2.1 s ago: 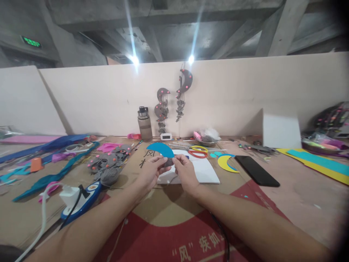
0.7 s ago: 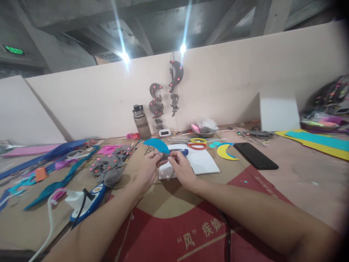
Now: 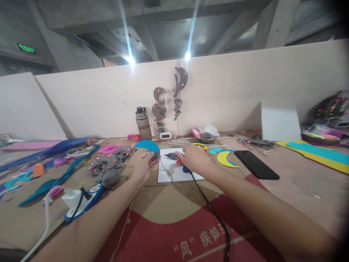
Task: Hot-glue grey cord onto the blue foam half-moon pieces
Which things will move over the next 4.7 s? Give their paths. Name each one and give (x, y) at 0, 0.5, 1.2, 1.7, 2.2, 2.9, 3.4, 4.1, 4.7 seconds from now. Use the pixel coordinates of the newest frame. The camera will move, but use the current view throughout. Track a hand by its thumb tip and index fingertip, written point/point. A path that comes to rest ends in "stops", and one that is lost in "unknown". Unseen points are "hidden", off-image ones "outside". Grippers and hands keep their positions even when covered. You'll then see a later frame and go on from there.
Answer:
blue foam crescent: (149, 145) (150, 145) (149, 144) (150, 144) (151, 144) (148, 143) (146, 142) (149, 141) (159, 144)
grey cord strand: (166, 171) (167, 171) (167, 170) (166, 170) (166, 170) (166, 170) (165, 170) (165, 170) (171, 177)
left hand: (155, 152)/(155, 154) (156, 153)/(155, 155) (157, 153)/(157, 154) (157, 153)/(157, 154) (158, 153)/(157, 155) (154, 152)/(155, 153) (153, 150)/(153, 152) (155, 150)/(156, 152) (163, 154)/(164, 154)
right hand: (176, 152)/(182, 152) (180, 162)/(184, 160) (175, 163)/(170, 159) (170, 162)/(169, 161) (170, 163)/(170, 161) (171, 162)/(171, 159) (172, 160)/(173, 157) (176, 155)/(181, 156) (170, 156)/(170, 158)

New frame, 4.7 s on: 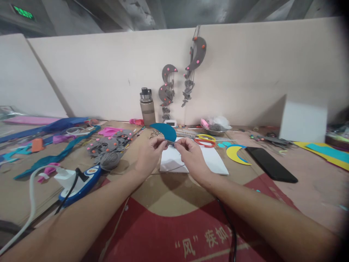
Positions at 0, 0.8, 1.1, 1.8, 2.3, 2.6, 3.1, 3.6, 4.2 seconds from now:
blue foam crescent: (165, 130) (164, 131) (164, 131) (165, 133) (165, 133) (170, 132) (177, 138) (181, 138) (165, 128)
grey cord strand: (176, 167) (176, 165) (176, 166) (177, 168) (177, 169) (177, 167) (175, 168) (174, 166) (165, 142)
left hand: (168, 142)/(169, 142) (169, 142)/(168, 145) (169, 143)/(168, 145) (168, 145)/(168, 144) (167, 145)/(167, 144) (171, 145)/(167, 145) (175, 148)/(171, 148) (173, 146)/(169, 145) (157, 135)/(157, 136)

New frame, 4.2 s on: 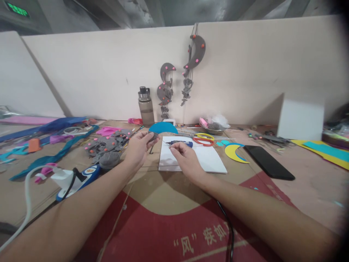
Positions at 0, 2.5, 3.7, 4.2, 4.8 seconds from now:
blue foam crescent: (163, 127) (163, 114) (144, 102) (143, 106) (161, 126)
blue hot glue gun: (184, 145) (184, 145) (184, 145) (179, 146) (200, 133)
small grey yarn ball: (110, 160) hidden (133, 181) (128, 188) (128, 188)
grey cord strand: (163, 141) hidden (146, 147) (149, 185) (154, 182)
left hand: (156, 134)/(155, 135) (149, 122)/(150, 126) (135, 116)/(137, 117) (137, 120)/(137, 120) (154, 132)/(153, 132)

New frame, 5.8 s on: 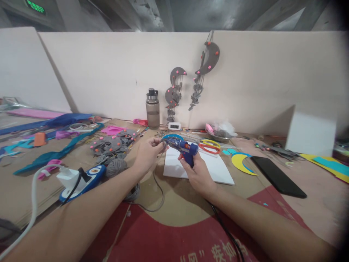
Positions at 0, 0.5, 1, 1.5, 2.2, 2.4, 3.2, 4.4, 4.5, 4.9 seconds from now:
blue foam crescent: (172, 136) (172, 137) (172, 137) (172, 136) (170, 136) (169, 135) (168, 131) (184, 141) stops
grey cord strand: (161, 189) (161, 190) (161, 190) (161, 189) (161, 190) (161, 190) (161, 189) (175, 174) stops
left hand: (167, 143)/(166, 144) (167, 143)/(166, 145) (168, 143)/(166, 145) (167, 143)/(165, 144) (163, 141)/(163, 141) (164, 140)/(163, 140) (160, 136)/(159, 138) (176, 143)/(174, 144) stops
right hand: (182, 159)/(181, 156) (182, 159)/(181, 156) (182, 159)/(182, 157) (183, 159)/(181, 157) (183, 159)/(182, 155) (183, 159)/(182, 155) (188, 154)/(190, 154) (183, 148)/(182, 150) stops

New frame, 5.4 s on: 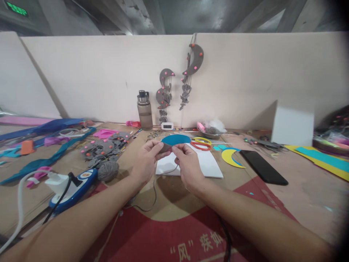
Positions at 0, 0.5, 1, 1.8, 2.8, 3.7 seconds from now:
blue foam crescent: (176, 139) (177, 141) (178, 142) (179, 142) (160, 138) (162, 138)
grey cord strand: (166, 172) (166, 173) (165, 173) (165, 173) (156, 186) (156, 190)
left hand: (164, 143)/(163, 147) (164, 146)/(162, 147) (162, 144)/(165, 143) (166, 145)/(162, 145) (170, 151)/(168, 153) (169, 148)/(166, 150)

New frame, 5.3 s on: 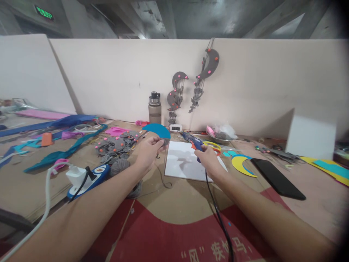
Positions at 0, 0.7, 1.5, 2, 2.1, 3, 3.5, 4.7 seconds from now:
blue hot glue gun: (194, 142) (185, 146) stops
left hand: (166, 140)/(161, 141) (169, 144)/(166, 146) (169, 145)/(167, 145) (169, 144)/(167, 146) (169, 143)/(167, 146) (168, 143)/(165, 143) (167, 143)/(163, 143) (169, 144)/(167, 145)
right hand: (195, 153)/(197, 149) (183, 159)/(181, 154) stops

